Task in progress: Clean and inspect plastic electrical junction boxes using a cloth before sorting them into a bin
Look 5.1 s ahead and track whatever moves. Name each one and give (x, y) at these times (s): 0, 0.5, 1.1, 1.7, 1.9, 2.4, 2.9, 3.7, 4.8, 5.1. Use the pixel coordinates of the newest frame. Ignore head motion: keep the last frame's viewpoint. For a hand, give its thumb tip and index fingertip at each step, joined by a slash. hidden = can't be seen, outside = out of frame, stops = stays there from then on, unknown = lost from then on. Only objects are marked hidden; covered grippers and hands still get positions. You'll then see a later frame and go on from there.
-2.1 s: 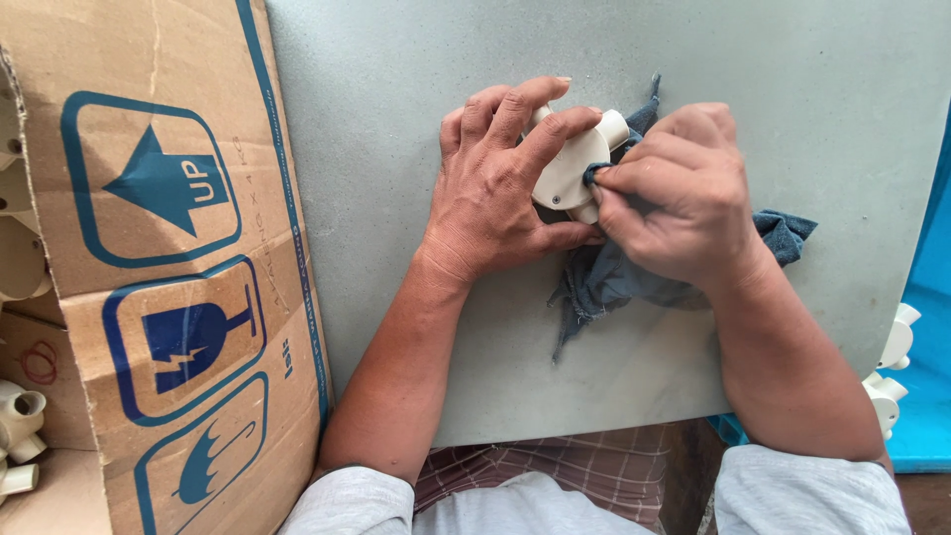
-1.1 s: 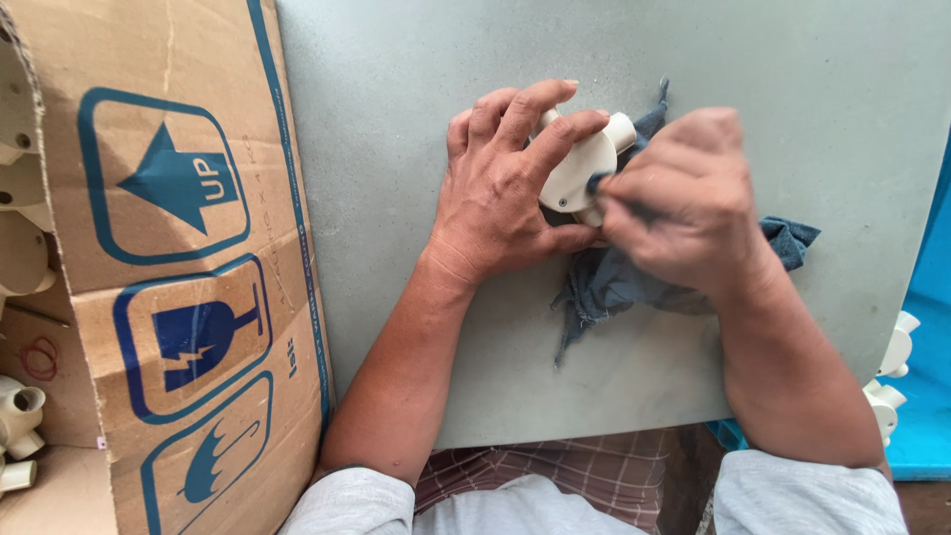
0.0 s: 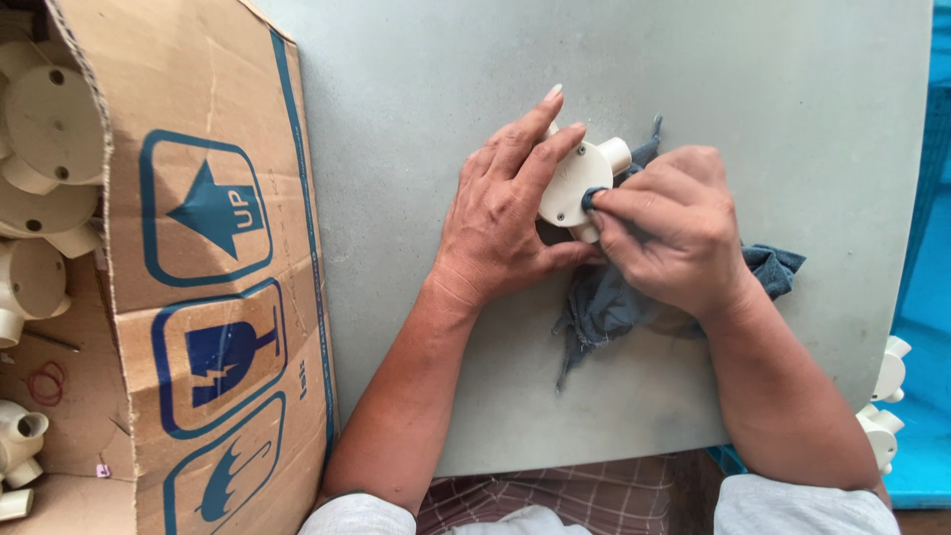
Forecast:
left hand: (604, 250)/(576, 134) (591, 246)/(572, 126) (586, 239)/(571, 123) (590, 237)/(574, 124) (591, 236)/(573, 122) (593, 237)/(575, 123) (578, 238)/(573, 124) (587, 243)/(579, 123) (580, 248)/(580, 135) (579, 241)/(583, 140)
right hand: (595, 205)/(595, 208) (592, 209)/(587, 204) (598, 211)/(612, 178) (589, 213)/(599, 203) (590, 215)/(600, 204) (590, 215)/(600, 204) (578, 229)/(584, 228) (579, 216)/(582, 210) (598, 196)/(599, 186) (584, 221)/(583, 215)

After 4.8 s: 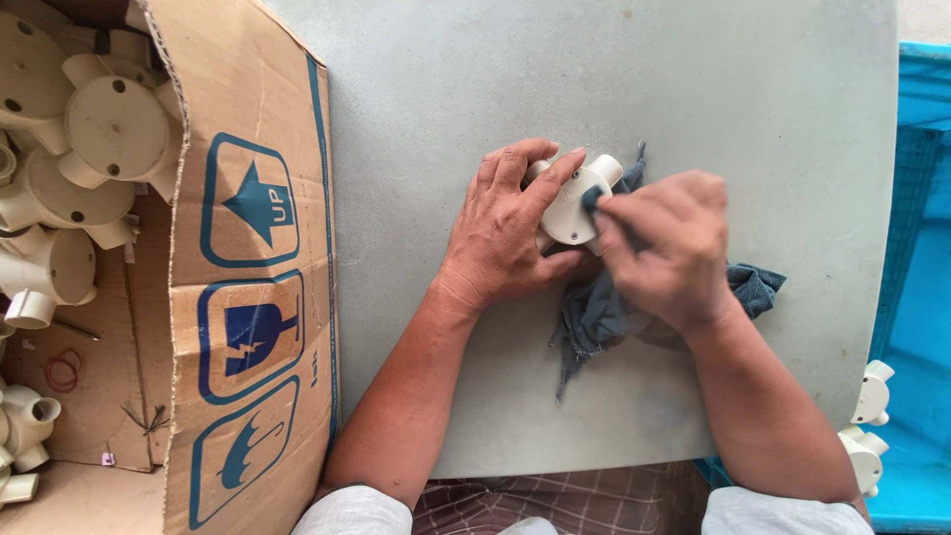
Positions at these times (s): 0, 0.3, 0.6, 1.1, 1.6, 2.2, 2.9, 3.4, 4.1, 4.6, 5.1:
right hand: (596, 212)/(597, 203) (583, 234)/(582, 229) (593, 225)/(593, 219) stops

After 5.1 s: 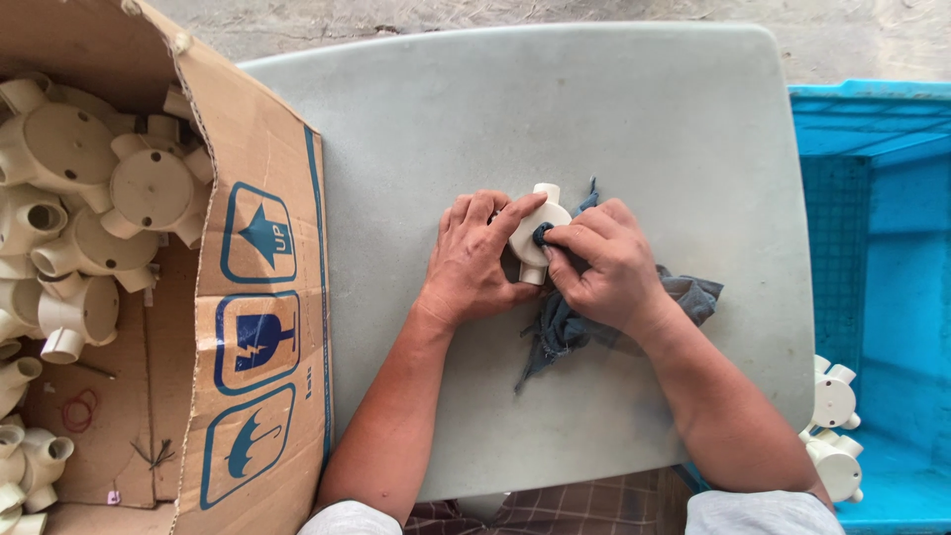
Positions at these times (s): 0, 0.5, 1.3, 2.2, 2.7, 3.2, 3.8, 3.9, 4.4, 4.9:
right hand: (548, 248)/(547, 241) (550, 246)/(546, 240) (552, 250)/(549, 243) (537, 267)/(535, 259) (553, 239)/(550, 235) (566, 223)/(564, 214) (540, 249)/(539, 242) (540, 249)/(539, 241) (546, 244)/(541, 230) (538, 249)/(536, 237)

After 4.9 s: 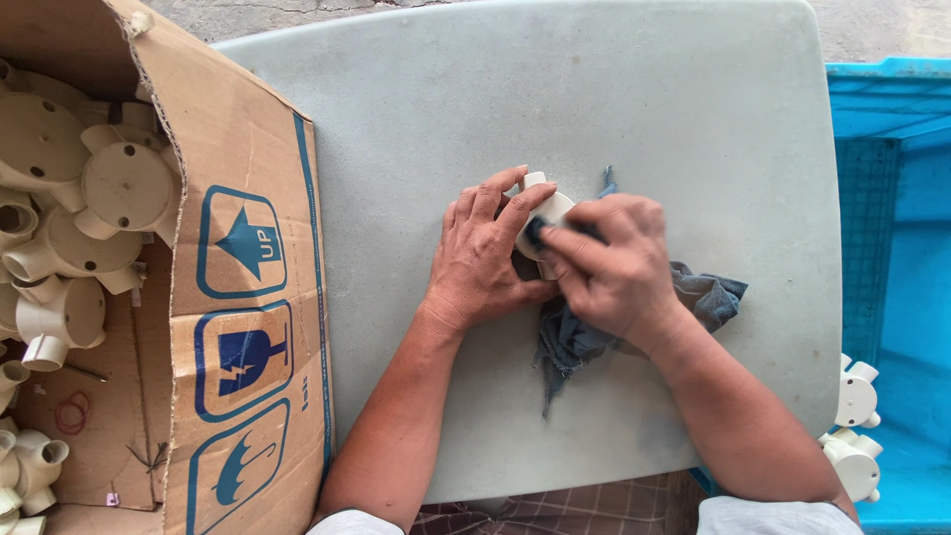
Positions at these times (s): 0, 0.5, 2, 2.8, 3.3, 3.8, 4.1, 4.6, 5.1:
left hand: (550, 285)/(550, 186) (555, 288)/(551, 188) (556, 288)/(547, 188) (552, 280)/(536, 205) (547, 303)/(543, 202) (560, 295)/(535, 199) (564, 285)/(528, 194) (558, 279)/(535, 186) (562, 285)/(538, 183)
right hand: (548, 249)/(545, 235) (567, 227)/(565, 211) (552, 257)/(551, 249) (558, 249)/(558, 241) (547, 253)/(545, 237) (549, 256)/(548, 250) (555, 253)/(557, 249) (545, 255)/(547, 249) (567, 233)/(569, 221)

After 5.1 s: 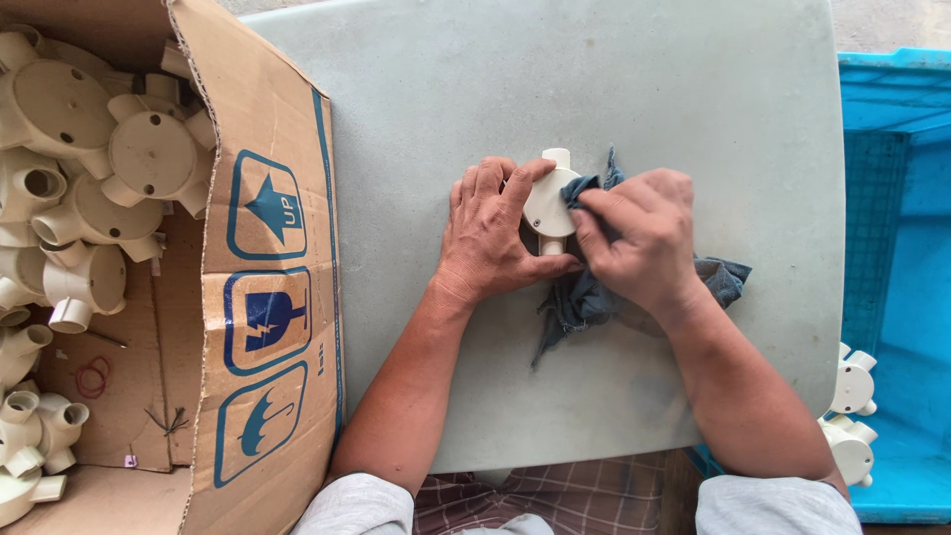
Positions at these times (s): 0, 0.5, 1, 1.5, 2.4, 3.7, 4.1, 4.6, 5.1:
white round plastic junction box: (554, 202) (557, 197) (553, 203) (555, 207) (558, 207) (549, 183) (551, 181) (546, 167) (561, 198)
left hand: (571, 264)/(550, 162) (561, 259)/(547, 161) (555, 268)/(551, 156) (548, 279)/(552, 161) (565, 272)/(549, 176) (556, 249)/(527, 145) (553, 247)/(534, 145) (556, 224)/(514, 140) (528, 191)/(520, 157)
right hand: (578, 211)/(579, 200) (577, 211)/(580, 197) (585, 200)/(590, 189) (585, 203)/(588, 191) (570, 220)/(571, 209) (583, 223)/(582, 220) (573, 234)/(572, 234) (586, 223)/(596, 201) (578, 225)/(601, 181)

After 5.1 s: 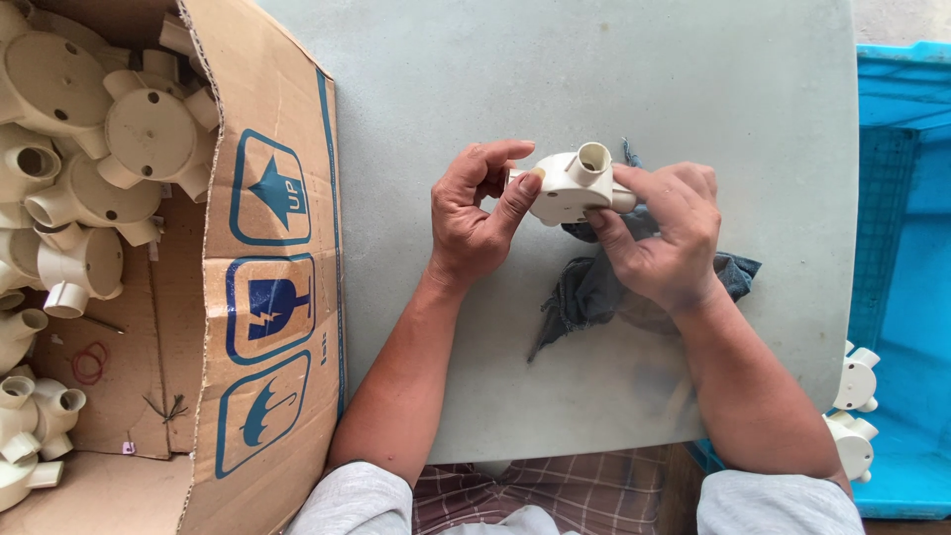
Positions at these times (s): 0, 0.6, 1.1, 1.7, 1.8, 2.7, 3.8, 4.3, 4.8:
white round plastic junction box: (571, 186) (568, 175) (570, 181) (577, 179) (580, 180) outside (907, 416) (897, 410) (934, 426)
left hand: (537, 178)/(529, 143) (544, 177)/(522, 147) (530, 162)/(522, 140) (568, 224)/(542, 148) (569, 223)/(546, 149) outside (860, 432)/(902, 388) (859, 429)/(884, 383) (893, 437)/(928, 400)
right hand: (587, 214)/(611, 170) (564, 225)/(603, 161) (568, 226)/(608, 167) (584, 224)/(618, 165) (588, 220)/(617, 168) outside (912, 445)/(945, 427) (904, 438)/(927, 418) (925, 456)/outside

